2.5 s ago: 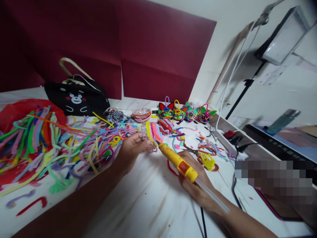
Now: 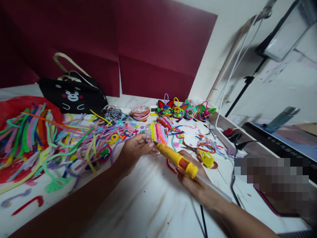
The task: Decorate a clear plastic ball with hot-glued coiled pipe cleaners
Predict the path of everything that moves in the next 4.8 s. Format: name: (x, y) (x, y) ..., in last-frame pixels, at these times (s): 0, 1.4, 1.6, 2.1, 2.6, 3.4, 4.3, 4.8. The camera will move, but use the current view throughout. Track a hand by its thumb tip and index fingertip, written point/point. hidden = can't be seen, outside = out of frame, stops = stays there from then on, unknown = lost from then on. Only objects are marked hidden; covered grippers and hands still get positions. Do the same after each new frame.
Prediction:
clear plastic ball wrapped in colorful pipe cleaners: (157, 134) (156, 135) (156, 134) (155, 134) (155, 135) (153, 135) (146, 132) (151, 135)
yellow hot glue gun: (178, 161) (177, 165) (177, 164) (177, 165) (176, 166) (177, 170) (158, 185) (158, 185)
left hand: (156, 143)/(155, 141) (156, 143)/(154, 142) (156, 142)/(153, 142) (155, 141)/(154, 140) (155, 141)/(153, 141) (152, 139)/(152, 138) (143, 133)/(139, 133) (147, 137)/(145, 136)
right hand: (180, 176)/(180, 173) (178, 175)/(174, 172) (179, 176)/(175, 172) (178, 175)/(175, 172) (179, 176)/(175, 173) (178, 175)/(175, 173) (166, 173)/(165, 162) (155, 156)/(156, 158)

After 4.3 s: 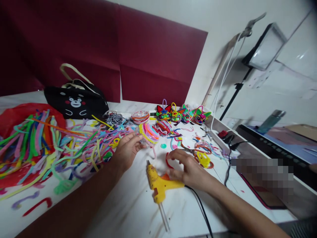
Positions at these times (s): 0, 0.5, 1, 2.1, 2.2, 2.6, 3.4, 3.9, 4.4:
clear plastic ball wrapped in colorful pipe cleaners: (148, 135) (152, 138) (155, 139) (158, 142) (158, 142) (160, 143) (160, 144) stops
left hand: (145, 136)/(141, 136) (149, 139)/(147, 139) (150, 141)/(149, 140) (150, 142)/(149, 140) (149, 142)/(149, 140) (150, 143)/(150, 140) (150, 142)/(151, 139) (153, 142)/(152, 141) (153, 143)/(152, 141)
right hand: (166, 172)/(166, 162) (156, 157)/(157, 159) (161, 150)/(160, 158) (163, 153)/(166, 157) (163, 153)/(167, 157) (164, 153)/(171, 140) (164, 154)/(168, 137) stops

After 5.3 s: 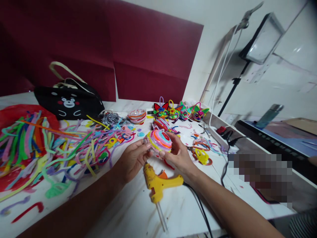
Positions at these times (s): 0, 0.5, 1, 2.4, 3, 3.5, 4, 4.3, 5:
clear plastic ball wrapped in colorful pipe cleaners: (159, 142) (159, 142) (159, 141) (140, 130) (136, 129) (144, 130) (147, 131) (148, 131) (150, 133)
yellow hot glue gun: (157, 184) (157, 184) (157, 184) (156, 184) (158, 182) (166, 158) stops
left hand: (153, 144)/(152, 141) (155, 144)/(151, 142) (156, 147)/(156, 142) (136, 135)/(133, 132) (132, 133)/(130, 131) (137, 135)/(134, 132) (141, 135)/(138, 133) (141, 136)/(139, 134) (144, 138)/(142, 132)
right hand: (160, 153)/(165, 134) (160, 154)/(166, 134) (159, 152)/(166, 134) (166, 196)/(159, 182) (165, 184)/(159, 175) (166, 161)/(164, 157) (166, 162)/(165, 160) stops

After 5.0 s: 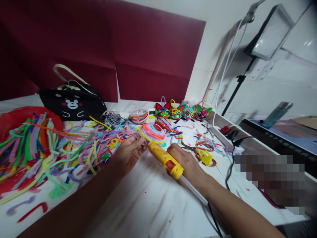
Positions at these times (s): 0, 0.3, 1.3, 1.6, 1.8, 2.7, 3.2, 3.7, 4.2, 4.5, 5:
clear plastic ball wrapped in colorful pipe cleaners: (152, 134) (152, 133) (148, 131) (149, 132) (150, 132) (147, 130) (146, 130) (148, 131) (148, 131) (147, 130) (146, 130)
left hand: (145, 139)/(143, 133) (146, 140)/(143, 135) (141, 136)/(136, 136) (142, 137)/(139, 136) (144, 138)/(139, 136) (137, 135)/(138, 133) (137, 134)/(136, 131) (139, 136)/(137, 135) (140, 136)/(137, 134) (138, 134)/(137, 132) (137, 134)/(136, 131)

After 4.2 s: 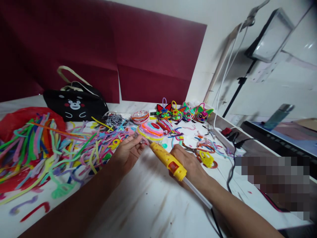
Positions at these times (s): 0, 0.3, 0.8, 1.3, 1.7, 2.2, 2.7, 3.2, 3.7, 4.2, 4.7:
clear plastic ball wrapped in colorful pipe cleaners: (150, 132) (148, 131) (148, 131) (136, 128) (138, 129) (151, 136) (155, 140) (157, 141) (158, 141) (159, 141) (162, 143)
yellow hot glue gun: (169, 162) (171, 161) (171, 161) (167, 157) (159, 173) (157, 178) stops
left hand: (141, 137)/(139, 135) (140, 135)/(139, 133) (139, 135)/(138, 132) (129, 131)/(126, 129) (132, 133)/(129, 130) (147, 140)/(141, 138) (152, 143)/(151, 138) (153, 144)/(153, 139) (154, 145)/(151, 141) (154, 144)/(151, 139) (154, 145)/(150, 143)
right hand: (171, 166)/(171, 165) (170, 164)/(171, 165) (170, 163)/(173, 164) (169, 162)/(170, 161) (164, 181)/(161, 169) (161, 162)/(165, 157) (166, 154)/(167, 158) (167, 152)/(169, 157) (166, 152)/(171, 158) (166, 152)/(173, 145) (167, 157)/(171, 134)

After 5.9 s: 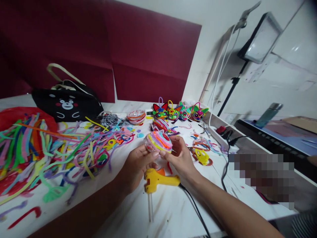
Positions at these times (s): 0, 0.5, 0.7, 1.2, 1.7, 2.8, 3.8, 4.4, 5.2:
clear plastic ball wrapped in colorful pipe cleaners: (158, 145) (157, 146) (157, 146) (154, 146) (144, 136) (134, 130) (145, 131) (146, 132) (145, 133)
yellow hot glue gun: (154, 178) (154, 178) (154, 178) (154, 178) (154, 178) (157, 170) (165, 155) stops
left hand: (161, 153)/(161, 147) (160, 152)/(159, 149) (158, 151)/(158, 148) (155, 149)/(156, 147) (142, 138)/(139, 138) (136, 133)/(135, 130) (143, 137)/(143, 134) (145, 139)/(148, 136) (143, 137)/(144, 135)
right hand: (160, 153)/(169, 140) (158, 154)/(166, 142) (158, 155)/(165, 141) (160, 156)/(165, 141) (162, 162)/(164, 160) (165, 178)/(159, 167) (166, 165)/(165, 163) (166, 165)/(168, 164) (168, 165)/(169, 165)

